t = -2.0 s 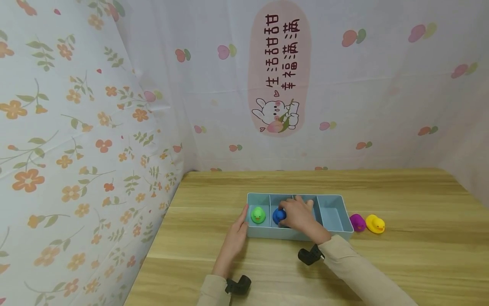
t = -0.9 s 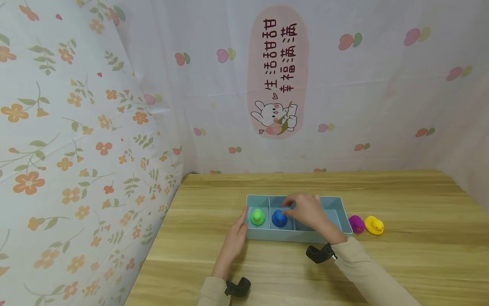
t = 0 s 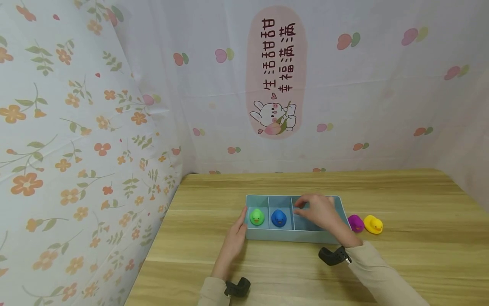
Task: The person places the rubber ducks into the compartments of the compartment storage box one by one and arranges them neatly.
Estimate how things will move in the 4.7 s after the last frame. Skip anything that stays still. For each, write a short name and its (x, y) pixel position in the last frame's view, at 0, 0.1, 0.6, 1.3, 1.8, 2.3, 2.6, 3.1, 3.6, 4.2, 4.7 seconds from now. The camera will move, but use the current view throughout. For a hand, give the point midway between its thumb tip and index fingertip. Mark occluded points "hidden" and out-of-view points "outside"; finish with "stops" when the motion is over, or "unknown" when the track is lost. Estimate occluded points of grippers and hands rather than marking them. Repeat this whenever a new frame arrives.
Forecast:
right hand: (298, 211) (299, 211) (305, 211) (319, 211) (325, 211) (338, 211) (346, 211) (363, 215) (374, 220) (376, 224) (376, 226)

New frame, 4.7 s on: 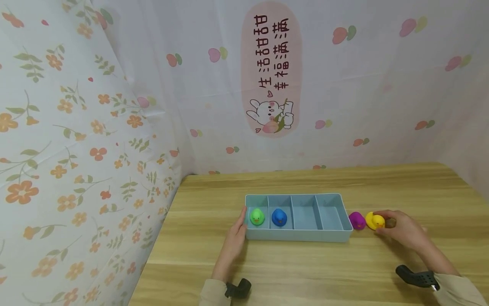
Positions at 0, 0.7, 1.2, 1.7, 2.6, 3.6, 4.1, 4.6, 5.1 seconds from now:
yellow rubber duck: (375, 221) (375, 221) (376, 221) (376, 217) (375, 209) (364, 203) (357, 201) (351, 202) (343, 201)
right hand: (378, 223) (379, 222) (379, 222) (381, 219) (380, 210) (370, 205) (362, 203) (355, 203) (347, 203)

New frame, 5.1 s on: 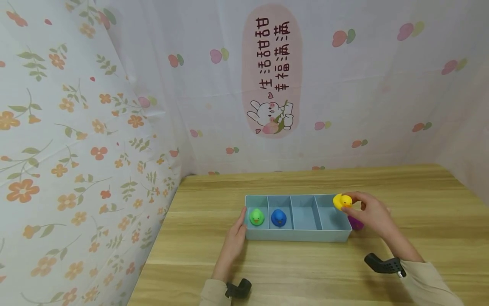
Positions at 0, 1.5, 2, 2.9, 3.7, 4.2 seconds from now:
yellow rubber duck: (342, 201) (323, 205) (318, 205) (309, 209) (305, 214) (302, 215)
right hand: (346, 203) (327, 207) (322, 207) (312, 211) (308, 216) (306, 217)

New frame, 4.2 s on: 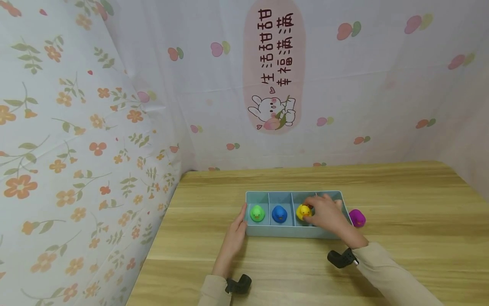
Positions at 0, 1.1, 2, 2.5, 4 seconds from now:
right hand: (307, 214) (306, 218) (307, 212) (310, 208) (333, 205)

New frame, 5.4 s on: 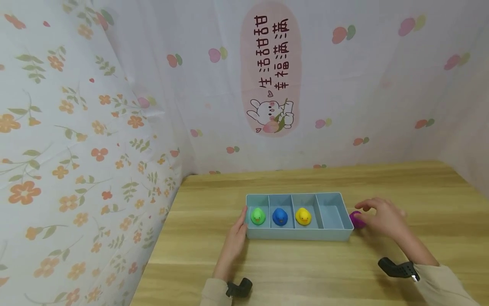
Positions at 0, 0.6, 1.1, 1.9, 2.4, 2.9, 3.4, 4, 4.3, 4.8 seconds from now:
purple rubber duck: (358, 219) (358, 219) (358, 219) (359, 219) (361, 216) (361, 210) (359, 207) (353, 203) (348, 202) (340, 204)
right hand: (357, 212) (358, 219) (358, 223) (361, 220) (363, 218) (364, 212) (363, 209) (355, 206) (350, 205) (342, 206)

